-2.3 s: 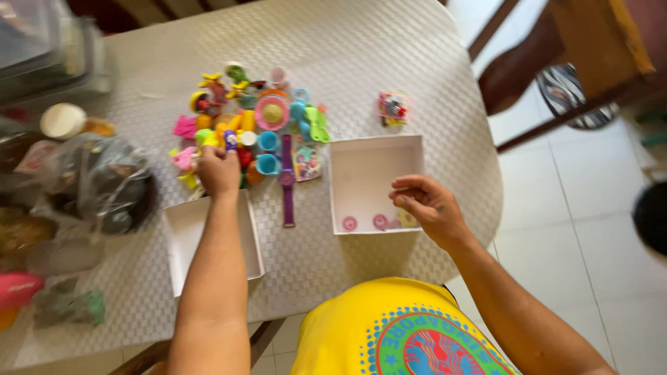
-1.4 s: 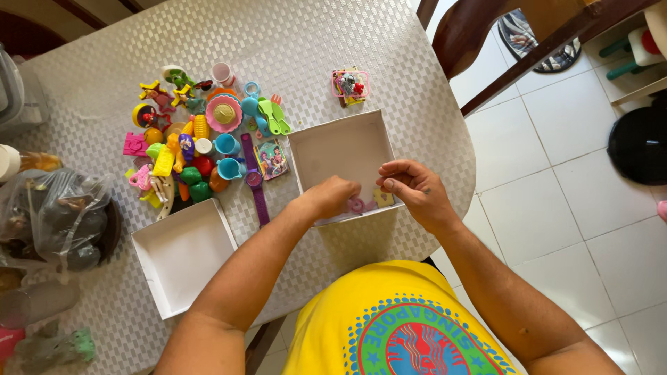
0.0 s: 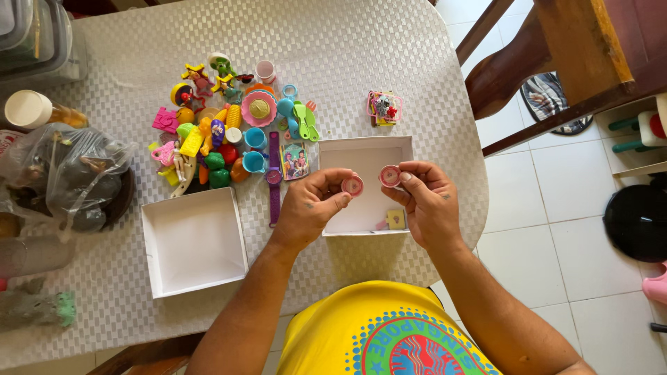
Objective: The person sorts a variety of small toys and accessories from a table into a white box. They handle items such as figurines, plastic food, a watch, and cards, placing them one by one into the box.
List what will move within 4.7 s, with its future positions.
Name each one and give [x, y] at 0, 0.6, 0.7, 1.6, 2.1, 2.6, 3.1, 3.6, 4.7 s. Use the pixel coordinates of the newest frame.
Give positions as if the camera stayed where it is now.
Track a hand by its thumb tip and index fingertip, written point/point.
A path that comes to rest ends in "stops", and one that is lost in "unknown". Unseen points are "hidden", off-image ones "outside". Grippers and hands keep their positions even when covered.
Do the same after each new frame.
small yellow square packet: [396, 219] [396, 219] [396, 219] [396, 219] [396, 219] [385, 208] [372, 195] [373, 200] [286, 131]
left hand: [349, 197]/[355, 177] [357, 204]/[358, 185] [356, 215]/[359, 190] [274, 73]/[264, 56] [389, 214]/[399, 211] [396, 210]/[402, 209] [363, 207]/[360, 190] [361, 210]/[360, 199] [283, 130]/[277, 128]
right hand: [407, 174]/[403, 168] [369, 196]/[368, 189] [366, 195]/[367, 190] [426, 182]/[422, 173] [430, 175]/[425, 168] [424, 186]/[419, 180] [384, 196]/[380, 184] [376, 211]/[369, 189] [382, 195]/[378, 183]

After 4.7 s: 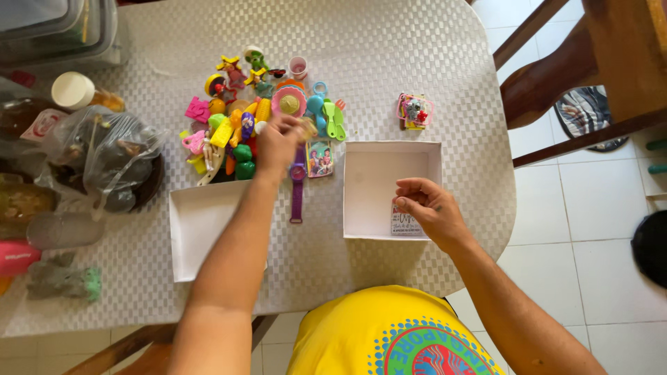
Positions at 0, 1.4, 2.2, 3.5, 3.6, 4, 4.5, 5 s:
small yellow square packet: [306, 128] [315, 96] stops
white card with printed lettering: [406, 220] [385, 223] [384, 192] [388, 212] [386, 211] [410, 114] [412, 117] [418, 108]
left hand: [304, 127]/[299, 125] [266, 214]/[264, 211] [371, 202]/[374, 203] [372, 243]/[368, 248] [366, 238]/[367, 240] [331, 232]/[326, 226] [307, 239]/[304, 237] [328, 220]/[319, 208]
right hand: [400, 200]/[397, 187] [390, 217]/[383, 204] [404, 179]/[397, 170] [405, 195]/[412, 197] [405, 196]/[410, 196] [430, 113]/[426, 107] [420, 109]/[422, 101] [432, 170]/[439, 159]

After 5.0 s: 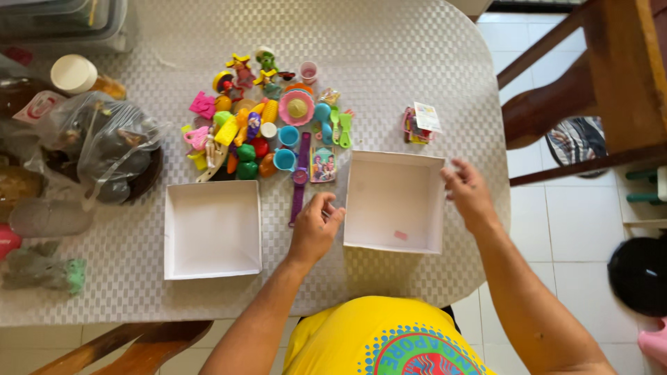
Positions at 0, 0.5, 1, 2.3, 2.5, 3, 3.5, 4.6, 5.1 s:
deep white cardboard box: [395, 202] [393, 207] [379, 213] [412, 207] [416, 209] [394, 215] [485, 117] [492, 172] [497, 169]
tiny pink rectangular piece: [400, 235] [400, 235] [400, 235] [437, 100] [441, 109] hidden hidden hidden hidden
left hand: [342, 211]/[333, 199] [341, 205]/[333, 195] [336, 221]/[317, 203] [438, 101]/[429, 103] [431, 100]/[429, 100] [356, 209]/[322, 185] [399, 152]/[381, 115] [428, 196]/[408, 148] [422, 194]/[431, 175]
right hand: [444, 171]/[449, 161] [431, 210]/[423, 194] [413, 204]/[404, 184] [450, 214]/[443, 193] [454, 217]/[451, 195] [435, 209]/[427, 193] [499, 140]/[526, 126] [518, 174]/[532, 165] [543, 185]/[536, 171]

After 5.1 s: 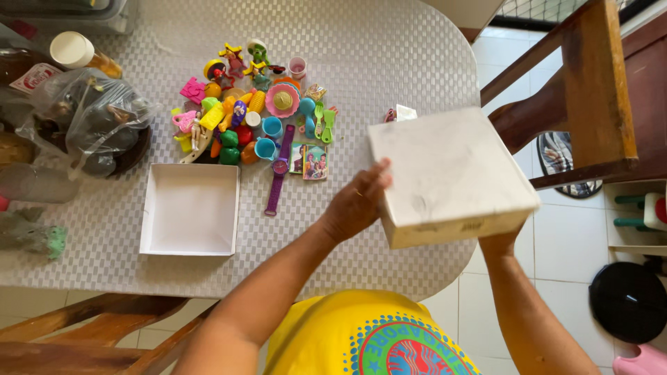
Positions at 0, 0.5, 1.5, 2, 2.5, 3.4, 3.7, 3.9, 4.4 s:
deep white cardboard box: [450, 177] [431, 171] [350, 226] [348, 225] [346, 224] [346, 224] [346, 224] [346, 224] [342, 218]
bunch of colorful toy utensils: [321, 122] [321, 122] [321, 122] [321, 122] [331, 112] [337, 113] [341, 114] [344, 105] [367, 195]
left hand: [381, 197]/[386, 178] [379, 197]/[368, 151] [303, 218]/[306, 201] [310, 153]/[301, 144] [342, 130]/[319, 103] [333, 121]/[330, 113] [339, 118]/[336, 119] [342, 123]/[339, 105] [374, 208]/[358, 193]
right hand: [502, 198]/[498, 184] [466, 196]/[473, 180] [389, 224]/[387, 208] [387, 224]/[387, 206] [386, 223]/[390, 203] [386, 221]/[392, 201] [386, 222]/[392, 200] [387, 221]/[393, 199] [388, 202]/[382, 189]

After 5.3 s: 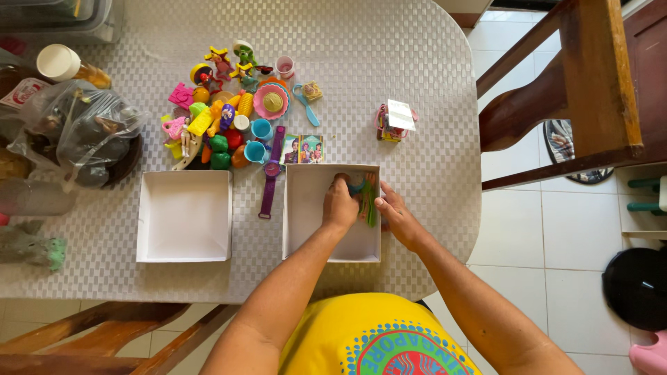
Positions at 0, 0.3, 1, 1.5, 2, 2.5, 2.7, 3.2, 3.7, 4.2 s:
light blue toy magnifier: [304, 102] [304, 102] [295, 95] [307, 97] [350, 195] [357, 192] [359, 193] stops
left hand: [358, 193]/[348, 179] [352, 195]/[347, 177] [310, 104]/[303, 109] [308, 116]/[307, 121] [345, 196]/[346, 188] [358, 206]/[349, 182] [365, 209]/[355, 184] [343, 211]/[338, 186] [195, 82]/[195, 78] [210, 76]/[206, 76]
right hand: [377, 198]/[380, 181] [376, 196]/[380, 179] [374, 198]/[375, 181] [375, 195]/[376, 181] [377, 197]/[378, 182] [380, 195]/[381, 182] [379, 197]/[381, 185] [388, 198]/[387, 184] [387, 198]/[385, 187] [386, 204]/[387, 195]

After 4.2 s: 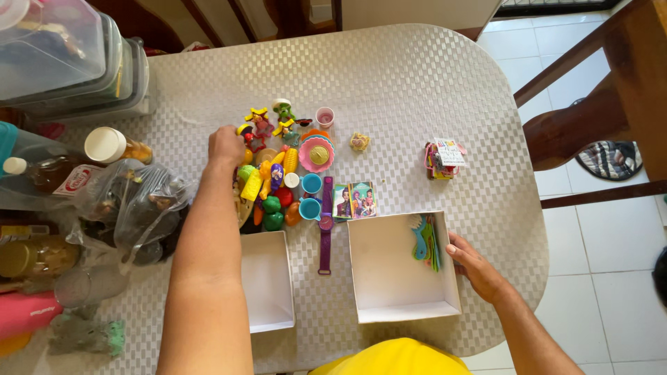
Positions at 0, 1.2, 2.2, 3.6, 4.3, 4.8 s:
Mario toy with red star clip: [246, 133] [427, 236] [411, 241] [406, 235] stops
teal princess toy with yellow star: [288, 134] [288, 134] [288, 134] [292, 131] [427, 264] [430, 260]
left hand: [244, 137]/[239, 136] [411, 219]/[421, 219] [408, 249]/[400, 228] [287, 136]/[281, 121] [418, 262]/[417, 245] [420, 252]/[420, 242]
right hand: [451, 246]/[442, 232] [433, 260]/[424, 244] [450, 248]/[448, 229] [475, 231]/[471, 216] [434, 265]/[428, 266] [437, 276]/[429, 269]

